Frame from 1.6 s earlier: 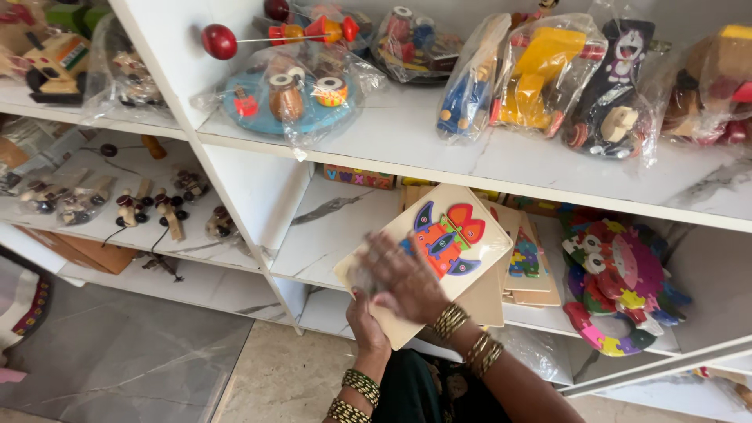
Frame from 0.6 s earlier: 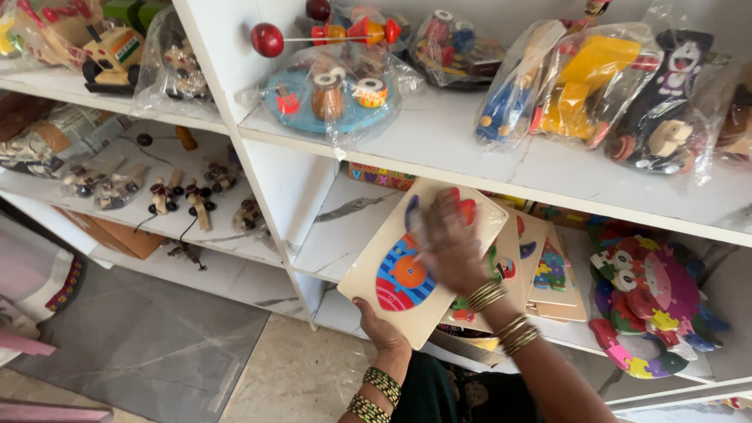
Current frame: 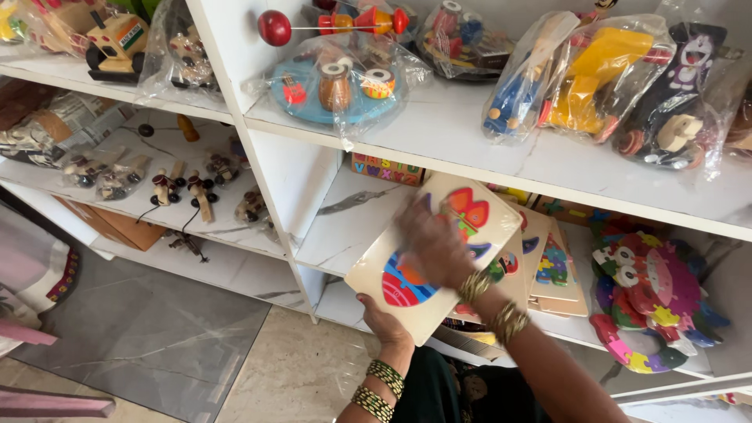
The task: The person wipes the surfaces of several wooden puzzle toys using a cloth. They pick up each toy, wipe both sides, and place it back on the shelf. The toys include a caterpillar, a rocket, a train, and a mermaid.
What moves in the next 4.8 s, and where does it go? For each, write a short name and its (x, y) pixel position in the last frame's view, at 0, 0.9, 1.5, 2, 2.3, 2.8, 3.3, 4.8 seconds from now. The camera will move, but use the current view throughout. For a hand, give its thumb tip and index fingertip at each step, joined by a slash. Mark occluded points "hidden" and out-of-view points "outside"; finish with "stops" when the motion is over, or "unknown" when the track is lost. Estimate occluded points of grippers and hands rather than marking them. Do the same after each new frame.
rocket puzzle board: (432, 255) (433, 253) (421, 245) (372, 241) (359, 242) (364, 240) (360, 235) (364, 233)
motorcycle puzzle board: (496, 270) (496, 270) (496, 270) (496, 270) (496, 270) (496, 270) (496, 270) (503, 248)
grey cleaning cloth: (414, 223) (430, 200) (415, 271) (481, 229) (469, 293) (469, 297) (472, 297) (504, 293)
left hand: (356, 295)/(376, 275) (350, 288)/(371, 271) (342, 291)/(362, 271) (324, 298)/(342, 281) (315, 291)/(335, 284) (329, 281)/(337, 284) (339, 279)/(331, 284) (438, 293)/(419, 279)
right hand: (402, 261)/(400, 215) (415, 224)/(430, 178) (407, 314)/(404, 255) (486, 241)/(480, 218) (464, 317)/(468, 281) (481, 319)/(469, 288) (485, 318)/(472, 293) (505, 303)/(507, 282)

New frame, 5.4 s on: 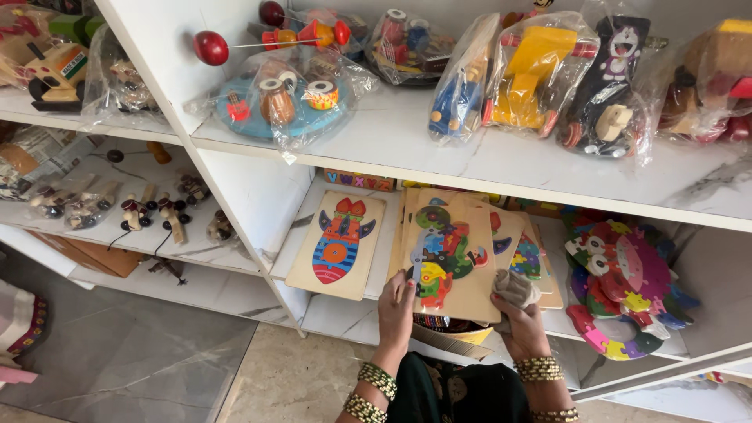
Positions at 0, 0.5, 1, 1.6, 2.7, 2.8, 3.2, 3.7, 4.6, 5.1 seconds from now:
motorcycle puzzle board: (448, 254) (444, 278) (452, 285) (469, 302) (450, 283) (451, 284) (462, 290) (464, 291) (429, 265) (432, 268)
grey cleaning cloth: (515, 289) (518, 301) (456, 276) (464, 221) (480, 232) (480, 243) (505, 207) (485, 236) (452, 316) (488, 302)
left hand: (410, 280)/(400, 270) (403, 289)/(413, 279) (410, 299)/(422, 287) (428, 304)/(438, 298) (406, 292)/(416, 296) (402, 294)/(416, 293) (418, 297)/(433, 294) (418, 298)/(431, 292) (393, 283)/(404, 269) (397, 283)/(407, 269)
right hand: (496, 298)/(501, 279) (502, 308)/(514, 285) (444, 297)/(448, 257) (444, 237)/(460, 196) (455, 292)/(477, 256) (437, 323)/(452, 276) (501, 214)/(508, 200) (505, 240)/(495, 225) (467, 333)/(456, 326) (502, 313)/(491, 304)

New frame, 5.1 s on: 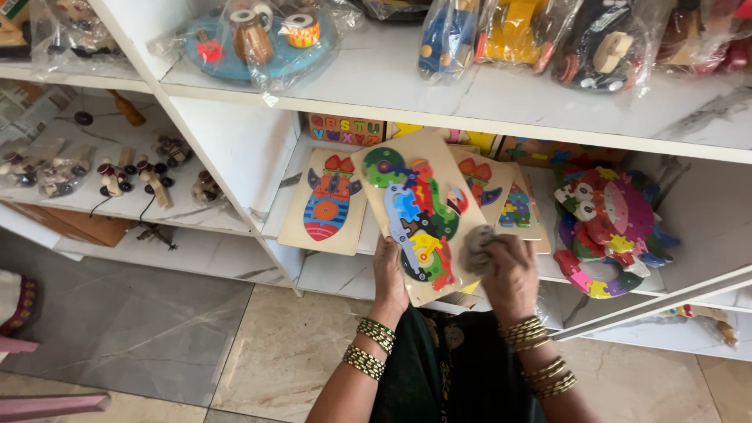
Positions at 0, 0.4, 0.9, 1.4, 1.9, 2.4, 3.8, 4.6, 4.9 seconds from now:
motorcycle puzzle board: (423, 217) (430, 223) (428, 223) (416, 221) (435, 240) (438, 242) (431, 250) (359, 235) (329, 220)
grey cleaning cloth: (478, 249) (462, 226) (431, 253) (393, 279) (421, 176) (436, 178) (440, 198) (426, 209) (437, 222)
left hand: (388, 236)/(398, 222) (385, 240)/(399, 232) (384, 238)/(398, 231) (372, 238)/(386, 231) (389, 245)/(405, 247) (394, 250)/(408, 252) (385, 261)/(396, 250) (321, 235)/(333, 233) (299, 207)/(311, 213)
right hand: (492, 259)/(480, 251) (480, 235)/(476, 228) (447, 261)/(432, 252) (403, 290)/(395, 282) (431, 174)/(425, 163) (436, 164)/(435, 162) (448, 197)/(446, 199) (439, 214)/(432, 205) (453, 230)/(447, 219)

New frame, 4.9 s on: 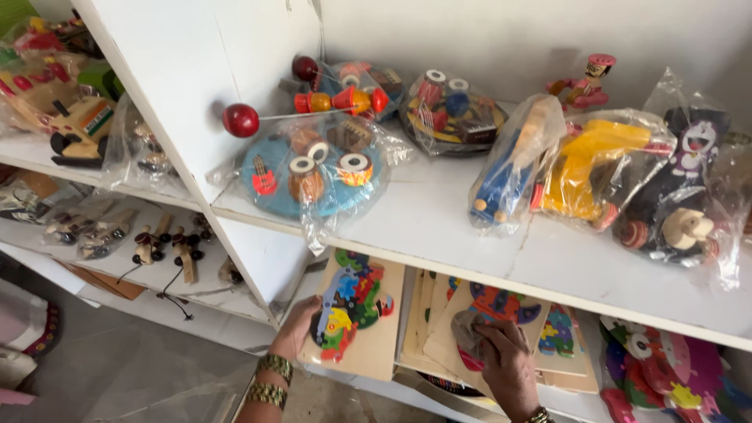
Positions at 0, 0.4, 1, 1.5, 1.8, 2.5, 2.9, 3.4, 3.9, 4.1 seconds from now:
motorcycle puzzle board: (354, 311) (353, 294) stops
rocket puzzle board: (489, 324) (489, 324) (504, 338) (500, 347) (491, 358) (472, 345) (469, 345) (469, 348) (474, 351) (480, 351)
grey cleaning cloth: (469, 330) (521, 354) (503, 363) (509, 371) (505, 376) (432, 338) (455, 290) (445, 280) (428, 295) (418, 329)
left hand: (325, 291)/(335, 297) (326, 276)/(322, 274) (449, 342)/(439, 329) (433, 359)/(418, 338) (418, 363)/(435, 361) (421, 350)/(429, 346) (419, 349)/(425, 345) (422, 355)/(430, 351) (416, 349)/(427, 344) (411, 347)/(431, 349)
right hand: (486, 342)/(481, 329) (538, 368)/(531, 351) (511, 371)/(513, 358) (517, 381)/(517, 366) (516, 385)/(512, 370) (422, 361)/(410, 323) (443, 299)/(438, 281) (440, 287)/(436, 270) (416, 312)/(407, 288) (414, 341)/(405, 313)

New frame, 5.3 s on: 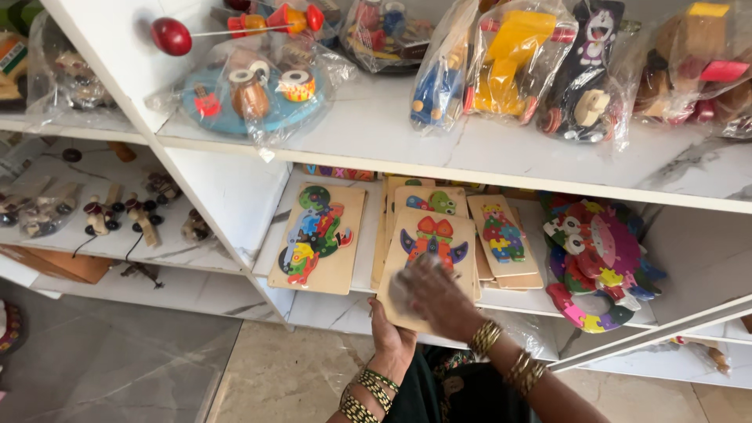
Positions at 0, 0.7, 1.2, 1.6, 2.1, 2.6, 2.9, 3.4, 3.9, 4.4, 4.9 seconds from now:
rocket puzzle board: (430, 269) (425, 284) (427, 280) (425, 280) (417, 277) (424, 278) (420, 275) (426, 276) (425, 277) (425, 281) (430, 284)
grey cleaning cloth: (405, 290) (444, 249) (413, 223) (428, 239) (414, 337) (454, 288) (402, 307) (424, 291) (446, 264) (442, 263) (437, 275)
left hand: (368, 297)/(392, 282) (366, 313)/(391, 299) (388, 309)/(395, 302) (380, 304)/(390, 296) (356, 302)/(381, 289) (369, 305)/(397, 293) (382, 298)/(398, 290) (371, 301)/(395, 288) (370, 302)/(396, 291) (373, 307)/(399, 297) (380, 310)/(406, 303)
right hand: (413, 302)/(404, 272) (429, 256)/(429, 229) (396, 222)/(402, 193) (426, 262)/(430, 252) (418, 369)/(406, 332) (422, 318)/(437, 285) (421, 312)/(419, 302) (440, 296)/(442, 278) (453, 274)/(438, 260) (440, 274)/(429, 251) (437, 288)/(432, 269)

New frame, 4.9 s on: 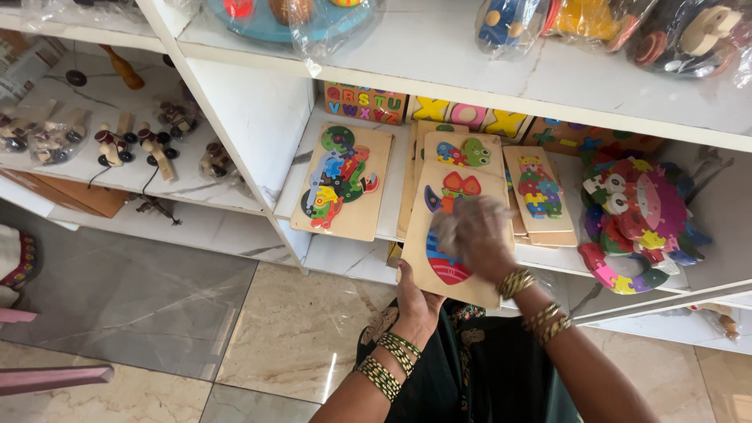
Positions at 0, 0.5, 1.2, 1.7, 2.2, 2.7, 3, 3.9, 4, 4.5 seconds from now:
rocket puzzle board: (455, 235) (461, 241) (455, 231) (448, 219) (362, 188) (346, 173) stops
caterpillar puzzle board: (463, 154) (463, 154) (463, 154) (463, 154) (463, 154) (463, 154) (463, 154) (445, 233) stops
grey cleaning cloth: (459, 227) (437, 201) (482, 184) (478, 264) (398, 226) (411, 226) (514, 219) (496, 279) (515, 233) (487, 197)
left hand: (399, 259)/(425, 253) (419, 273)/(428, 275) (411, 259)/(412, 264) (405, 248)/(411, 244) (332, 231)/(339, 222) (357, 224)/(369, 220) (425, 233)/(425, 227) (412, 256)/(422, 252) (413, 259)/(424, 256) (416, 259)/(418, 254)
right hand: (459, 240)/(454, 221) (428, 208)/(413, 187) (467, 179)/(478, 159) (485, 267)/(499, 240) (395, 219)/(393, 224) (426, 223)/(416, 211) (520, 227)/(521, 205) (498, 286)/(496, 264) (520, 252)/(512, 233) (464, 216)/(471, 187)

